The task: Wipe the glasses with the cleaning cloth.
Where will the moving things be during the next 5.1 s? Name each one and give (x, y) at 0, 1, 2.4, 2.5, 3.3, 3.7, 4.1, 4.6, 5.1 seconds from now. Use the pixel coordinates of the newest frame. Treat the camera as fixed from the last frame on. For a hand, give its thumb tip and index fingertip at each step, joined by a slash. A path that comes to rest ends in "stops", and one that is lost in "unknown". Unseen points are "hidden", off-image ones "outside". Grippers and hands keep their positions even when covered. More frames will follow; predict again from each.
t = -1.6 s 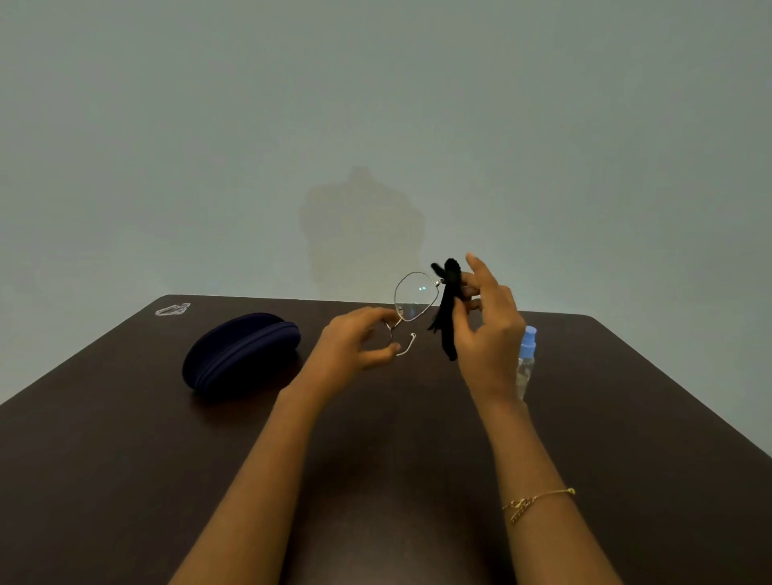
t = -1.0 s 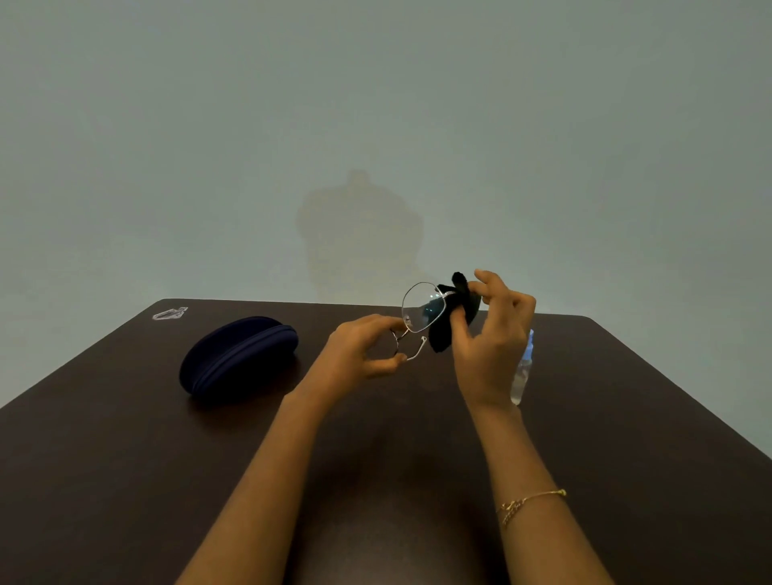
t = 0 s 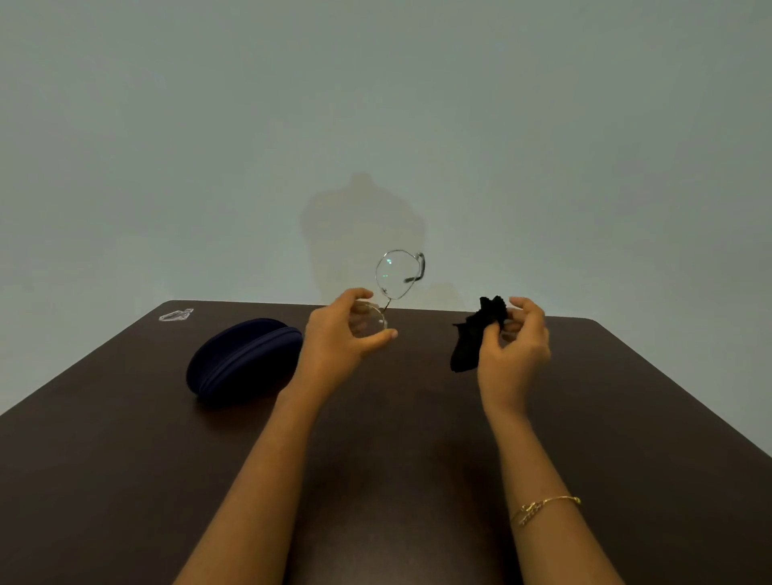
metal-framed glasses: (387, 302) (425, 320) (428, 329) (429, 331) (368, 309) (370, 306) (387, 293) (393, 306) (391, 309)
black cleaning cloth: (475, 333) (454, 328) (452, 341) (452, 340) (408, 372) (415, 353) (449, 348) (469, 334) (423, 336)
left hand: (396, 332)/(374, 293) (421, 348)/(419, 322) (429, 340)/(433, 304) (433, 344)/(435, 306) (384, 304)/(387, 315) (347, 297)/(384, 304) (341, 286)/(346, 261) (372, 313)/(358, 275) (379, 315)/(359, 280)
right hand: (497, 316)/(505, 298) (460, 298)/(473, 299) (450, 313)/(435, 314) (451, 313)/(435, 312) (377, 340)/(376, 336) (394, 325)/(393, 329) (435, 307)/(423, 309) (480, 305)/(477, 289) (433, 313)/(432, 290)

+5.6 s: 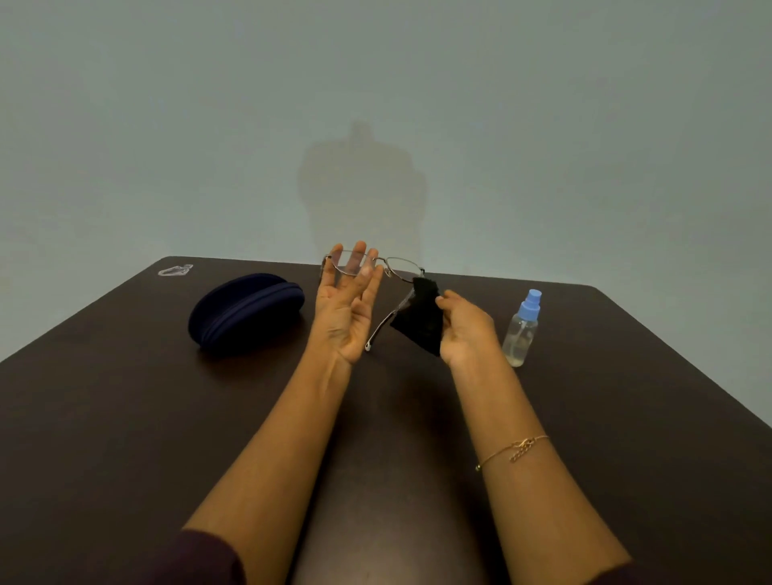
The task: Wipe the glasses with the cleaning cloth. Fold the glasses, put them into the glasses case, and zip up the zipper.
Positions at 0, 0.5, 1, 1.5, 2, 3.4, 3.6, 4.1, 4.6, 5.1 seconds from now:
metal-framed glasses: (381, 264) (410, 274) (358, 255) (369, 262) (394, 263) (384, 335) stops
black cleaning cloth: (420, 316) (422, 304) (467, 300) (459, 371) (459, 371) (461, 371) (467, 376) (445, 321) (401, 304) (414, 305)
left hand: (370, 268)/(349, 244) (400, 278)/(378, 252) (334, 264)/(321, 237) (343, 270)/(336, 237) (360, 264)/(374, 251) (338, 306)/(332, 311) (344, 288)/(329, 285) (437, 305)/(436, 290) (384, 278)/(386, 279) (404, 309)/(398, 282)
right hand: (430, 303)/(433, 290) (425, 293)/(416, 286) (483, 304)/(472, 290) (455, 293)/(448, 295) (400, 290)/(418, 243) (463, 356)/(453, 341) (466, 356)/(455, 346) (449, 275)/(431, 277) (415, 297)/(443, 290) (426, 311)/(431, 278)

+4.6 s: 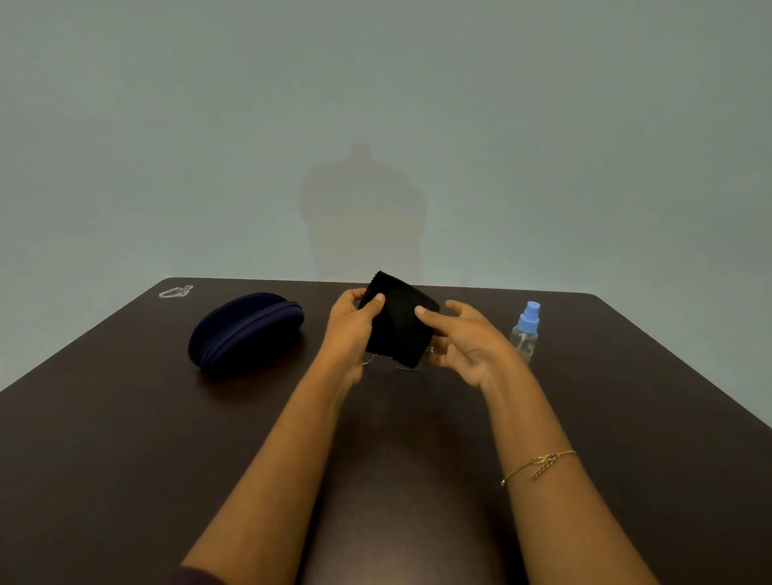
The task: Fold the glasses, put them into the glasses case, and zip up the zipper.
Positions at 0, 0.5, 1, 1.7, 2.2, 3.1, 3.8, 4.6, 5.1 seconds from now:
metal-framed glasses: (384, 358) (384, 358) (384, 358) (384, 358) (384, 358) (384, 358) (388, 351) (408, 363) (415, 364)
black cleaning cloth: (399, 318) (412, 318) (409, 314) (379, 329) (321, 347) hidden hidden hidden hidden
navy zippered glasses case: (245, 332) (245, 332) (245, 332) (290, 335) (294, 362) stops
left hand: (382, 292)/(383, 294) (402, 323)/(396, 296) (360, 294)/(352, 291) (285, 319)/(269, 313) (299, 338)/(282, 319) (294, 343)/(271, 317) (366, 331)/(359, 329) (361, 342)/(365, 319) (372, 351)/(376, 332)
right hand: (413, 311)/(441, 302) (425, 324)/(428, 291) (426, 294)/(427, 294) (395, 306)/(403, 297) (336, 333)/(348, 312) (358, 302)/(357, 305) (433, 338)/(431, 340) (435, 351)/(430, 358) (407, 359)/(404, 339)

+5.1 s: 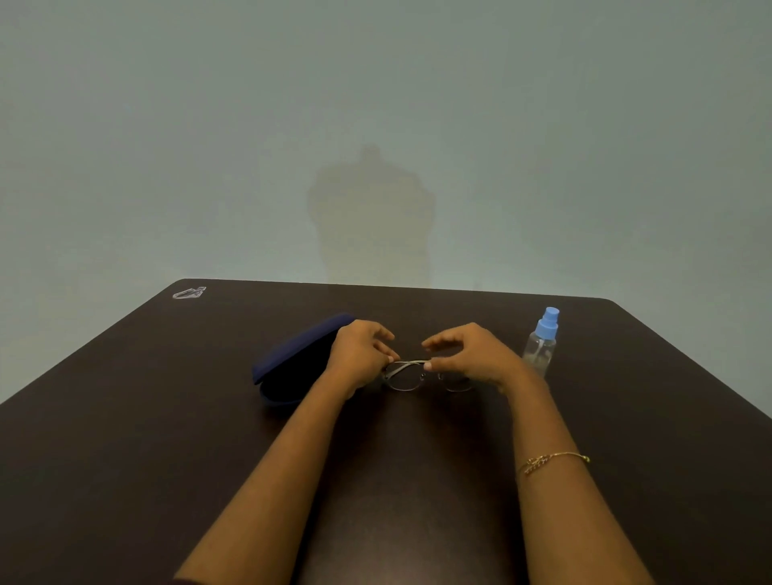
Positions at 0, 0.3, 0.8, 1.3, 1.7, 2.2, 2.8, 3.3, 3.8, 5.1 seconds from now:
metal-framed glasses: (429, 370) (431, 371) (401, 353) (353, 381) (353, 393) (370, 378) hidden hidden hidden hidden
navy zippered glasses case: (304, 362) (304, 362) (320, 365) (331, 384) (336, 381) (350, 364) (372, 356) (394, 367) (394, 377) (310, 313)
left hand: (386, 357)/(390, 337) (392, 353)/(394, 339) (341, 314)/(310, 315) (353, 329)/(321, 346) (357, 332)/(319, 348) (352, 311)/(335, 341) (384, 308)/(386, 342) (413, 324)/(412, 364) (413, 335)/(412, 372) (280, 298)/(263, 325)
right hand: (422, 365)/(419, 345) (425, 371)/(420, 352) (398, 338)/(406, 347) (352, 334)/(368, 364) (351, 341)/(358, 369) (379, 348)/(378, 353) (421, 315)/(411, 321) (424, 317)/(406, 327) (422, 324)/(419, 330) (357, 315)/(367, 316)

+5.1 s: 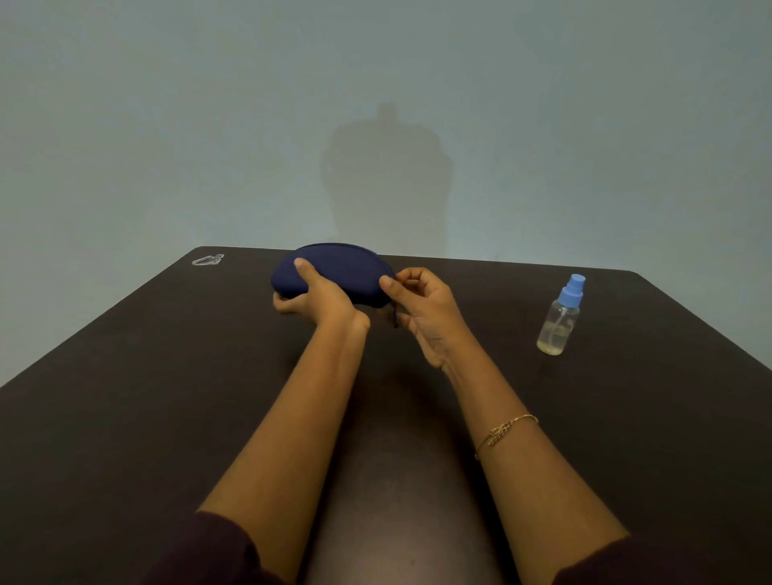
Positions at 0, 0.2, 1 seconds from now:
navy zippered glasses case: (334, 275) (381, 277) (426, 326)
left hand: (304, 261)/(286, 288) (354, 259)/(320, 278) (394, 270)/(362, 290)
right hand: (381, 278)/(391, 279) (436, 275)/(436, 277) (482, 285)/(478, 278)

